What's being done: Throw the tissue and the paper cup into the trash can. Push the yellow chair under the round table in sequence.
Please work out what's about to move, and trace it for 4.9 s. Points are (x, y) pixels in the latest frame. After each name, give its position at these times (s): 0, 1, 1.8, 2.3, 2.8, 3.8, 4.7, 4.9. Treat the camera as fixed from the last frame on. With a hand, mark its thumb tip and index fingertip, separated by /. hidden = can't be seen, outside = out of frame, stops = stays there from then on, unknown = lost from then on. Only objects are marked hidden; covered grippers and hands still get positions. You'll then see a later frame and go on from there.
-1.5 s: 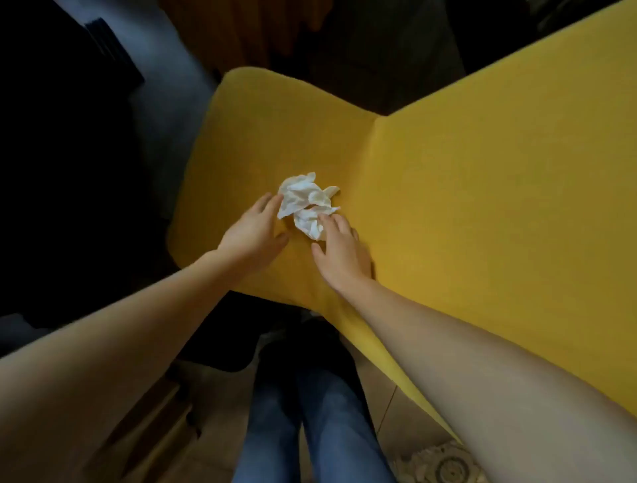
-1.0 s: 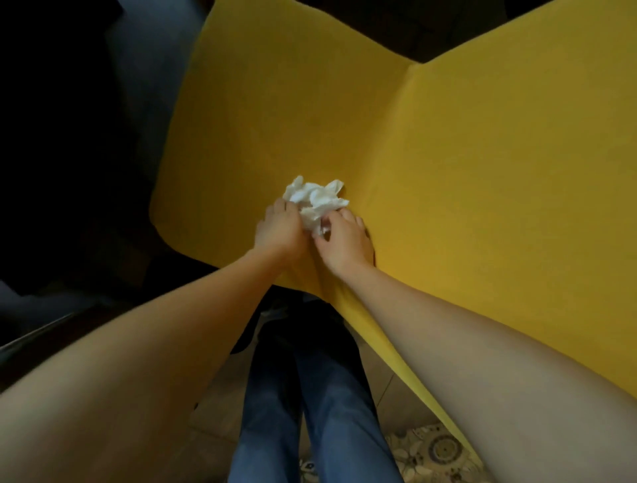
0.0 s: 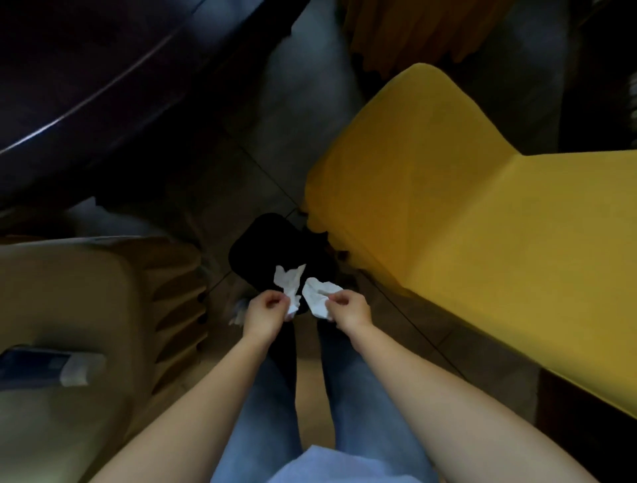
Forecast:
crumpled white tissue: (290, 285) (206, 275) hidden hidden hidden hidden hidden hidden
crumpled white tissue: (318, 296) (221, 276) hidden hidden hidden hidden hidden hidden
blue and white paper cup: (50, 368) (50, 368) (54, 367) (146, 330) (259, 312) hidden hidden hidden
left hand: (288, 297)/(291, 299) (126, 331)/(137, 329) (2, 376)/outside (94, 350)/(92, 349) (208, 306)/(216, 300) (274, 295)/(247, 256) outside/(132, 445) outside
right hand: (328, 302)/(325, 300) (196, 342)/(200, 348) (61, 374)/(82, 372) (163, 325)/(176, 312) (292, 330)/(289, 328) (307, 297)/(318, 265) (330, 469)/(308, 354) outside

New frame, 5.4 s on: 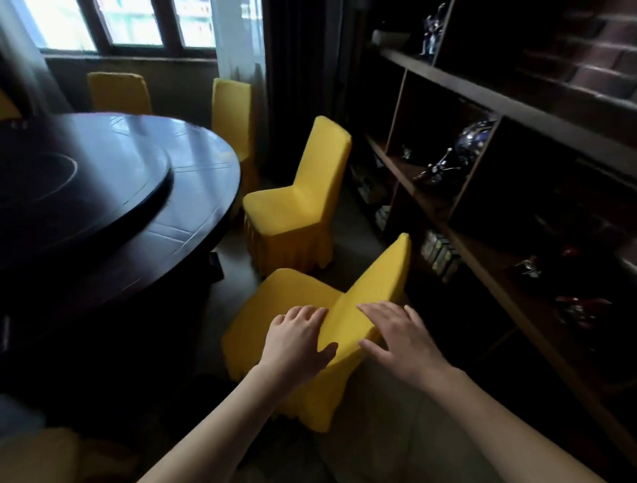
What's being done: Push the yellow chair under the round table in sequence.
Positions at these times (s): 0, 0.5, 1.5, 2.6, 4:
yellow covered chair: (323, 334) (323, 334) (322, 326) (308, 299) (252, 269)
left hand: (342, 337)/(331, 296) (435, 318)/(414, 290) (401, 286)/(378, 292) (363, 250)/(353, 273) (262, 222)/(246, 250)
right hand: (357, 335)/(356, 296) (462, 309)/(452, 280) (420, 257)/(392, 255) (380, 231)/(358, 235) (279, 214)/(270, 217)

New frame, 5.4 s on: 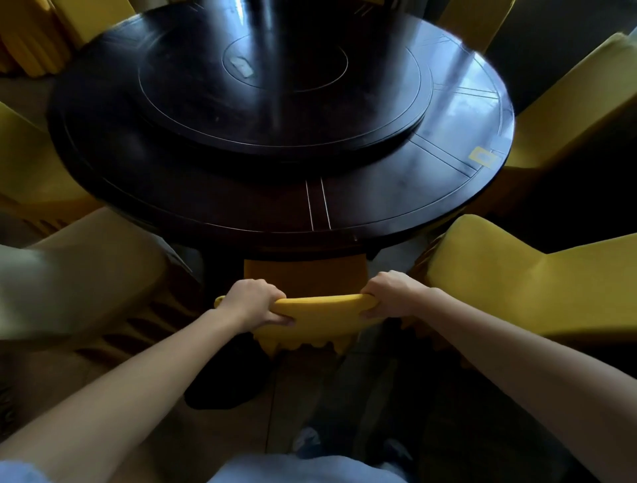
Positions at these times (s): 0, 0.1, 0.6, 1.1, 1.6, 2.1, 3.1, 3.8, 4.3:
yellow covered chair: (532, 284) (532, 284) (532, 284) (532, 284) (532, 284) (532, 284) (533, 287) (499, 268) (468, 251)
left hand: (296, 316)/(288, 306) (300, 318)/(291, 307) (327, 284)/(314, 275) (636, 333)/(588, 261) outside outside outside outside outside/(581, 222)
right hand: (360, 314)/(364, 304) (362, 316)/(366, 305) (378, 299)/(369, 277) (619, 346)/(609, 292) outside outside outside outside outside/(598, 202)

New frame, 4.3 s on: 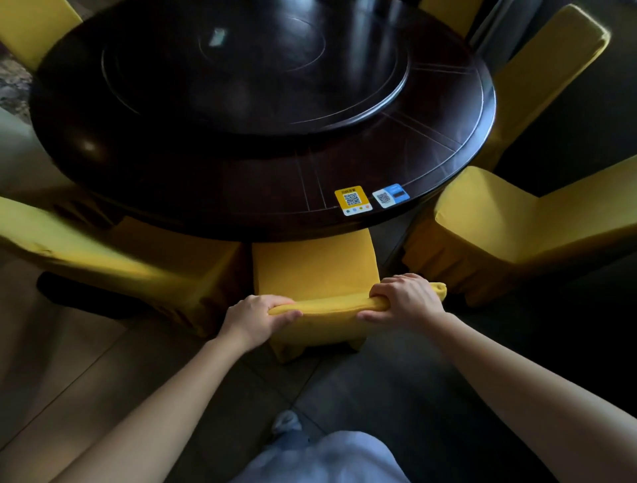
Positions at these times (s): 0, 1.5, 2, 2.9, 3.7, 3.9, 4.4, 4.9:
yellow covered chair: (320, 297) (299, 288) stops
yellow covered chair: (523, 224) (523, 224) (523, 224) (523, 224) (523, 224) (534, 219) (521, 217) (485, 205)
left hand: (299, 308)/(295, 295) (440, 263)/(414, 222) outside/(634, 230) outside outside outside outside outside/(606, 162)
right hand: (356, 312)/(369, 294) (484, 282)/(458, 250) outside outside outside outside outside outside/(616, 146)

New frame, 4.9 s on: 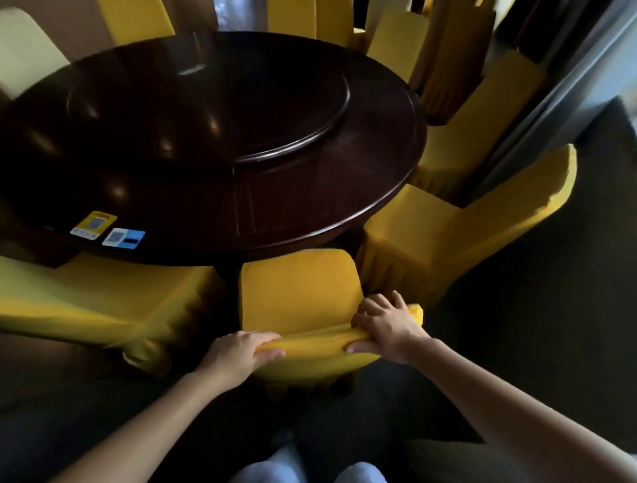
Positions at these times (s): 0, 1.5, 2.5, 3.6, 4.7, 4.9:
yellow covered chair: (309, 319) (296, 305) (303, 292) stops
yellow covered chair: (453, 234) (453, 234) (453, 234) (453, 234) (481, 212) (482, 211)
left hand: (279, 353)/(283, 326) (261, 294)/(260, 290) (325, 250)/(299, 237) (553, 190)/(534, 174) (571, 193)/(541, 188) (570, 194)/(541, 190)
right hand: (347, 348)/(351, 322) (347, 290)/(338, 271) (359, 263)/(348, 243) (574, 184)/(581, 161) (571, 178)/(548, 162) (572, 173)/(546, 161)

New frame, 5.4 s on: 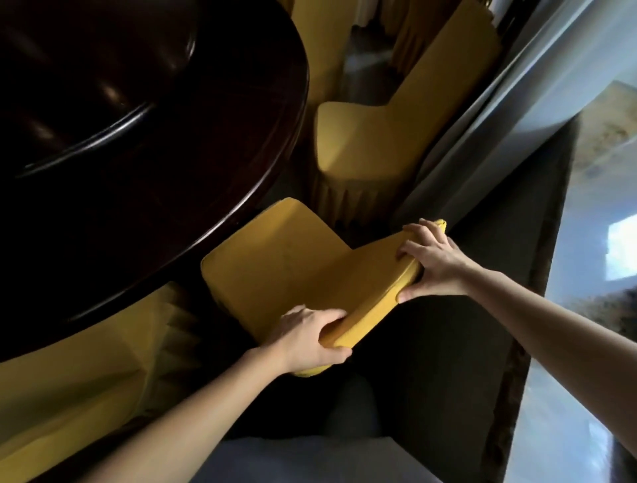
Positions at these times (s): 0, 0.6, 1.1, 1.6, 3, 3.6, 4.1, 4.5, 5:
yellow covered chair: (323, 284) (284, 255) (287, 251) (286, 249) (313, 203) stops
left hand: (351, 347)/(346, 306) (279, 279)/(274, 268) (286, 263)/(285, 257) (290, 262)/(289, 256) (426, 101)/(415, 74) (384, 81)/(363, 60) (391, 53)/(369, 31) (426, 53)/(404, 36) (479, 19)/(460, 5)
right hand: (394, 297)/(394, 252) (328, 248)/(330, 214) (330, 230)/(328, 198) (328, 233)/(334, 202) (433, 94)/(437, 76) (382, 79)/(375, 60) (395, 53)/(388, 32) (443, 29)/(437, 20) (466, 11)/outside

